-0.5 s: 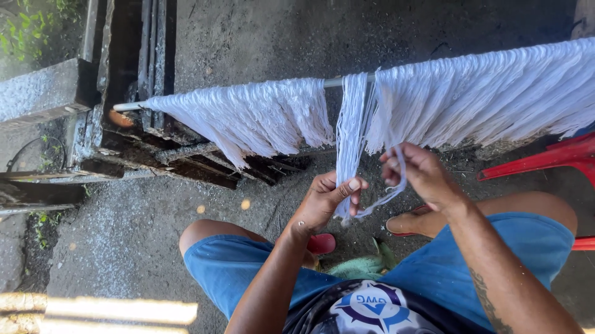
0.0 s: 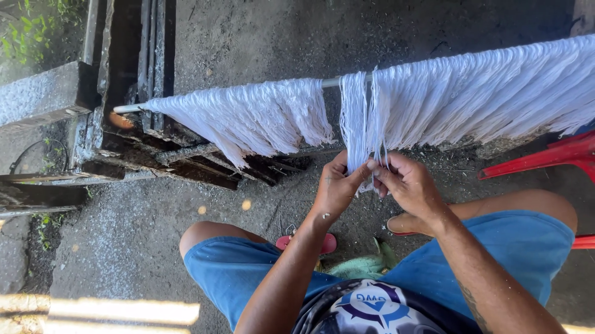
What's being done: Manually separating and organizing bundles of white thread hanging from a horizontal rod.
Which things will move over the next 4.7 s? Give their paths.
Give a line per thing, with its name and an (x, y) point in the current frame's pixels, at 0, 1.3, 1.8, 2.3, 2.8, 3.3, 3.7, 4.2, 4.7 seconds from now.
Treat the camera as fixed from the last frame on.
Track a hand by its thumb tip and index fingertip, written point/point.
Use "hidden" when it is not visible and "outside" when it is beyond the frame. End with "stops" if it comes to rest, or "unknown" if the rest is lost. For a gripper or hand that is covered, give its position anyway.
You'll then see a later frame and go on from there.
white thread bundle: (355, 135) (336, 132) (345, 135) (343, 137) (343, 138) (326, 134) (339, 139) (331, 134) (331, 137)
left hand: (378, 163)/(374, 163) (342, 155)/(346, 154) (366, 176)/(363, 172) (357, 179)/(354, 179) (362, 183)/(358, 185) (332, 160)/(331, 159) (345, 171)/(343, 173) (340, 164)/(340, 164) (336, 172)/(338, 177)
right hand: (372, 170)/(371, 176) (381, 145)/(376, 145) (360, 169)/(356, 169) (371, 165)/(365, 166) (367, 155)/(364, 159) (378, 149)/(373, 149) (378, 141)/(377, 152) (358, 161)/(356, 157) (371, 161)/(373, 163)

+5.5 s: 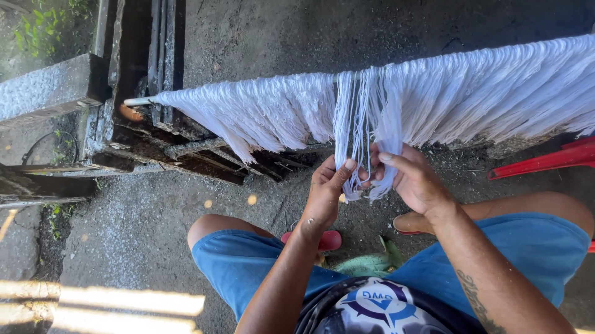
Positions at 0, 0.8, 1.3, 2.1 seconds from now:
white thread bundle: (390, 130) (397, 124) (391, 115) (388, 118)
left hand: (354, 161)/(358, 165) (353, 152)/(355, 153) (358, 169)/(356, 179) (349, 176)/(356, 179)
right hand: (381, 155)/(379, 153) (389, 148)/(378, 145) (390, 134)/(387, 133) (381, 144)/(376, 146)

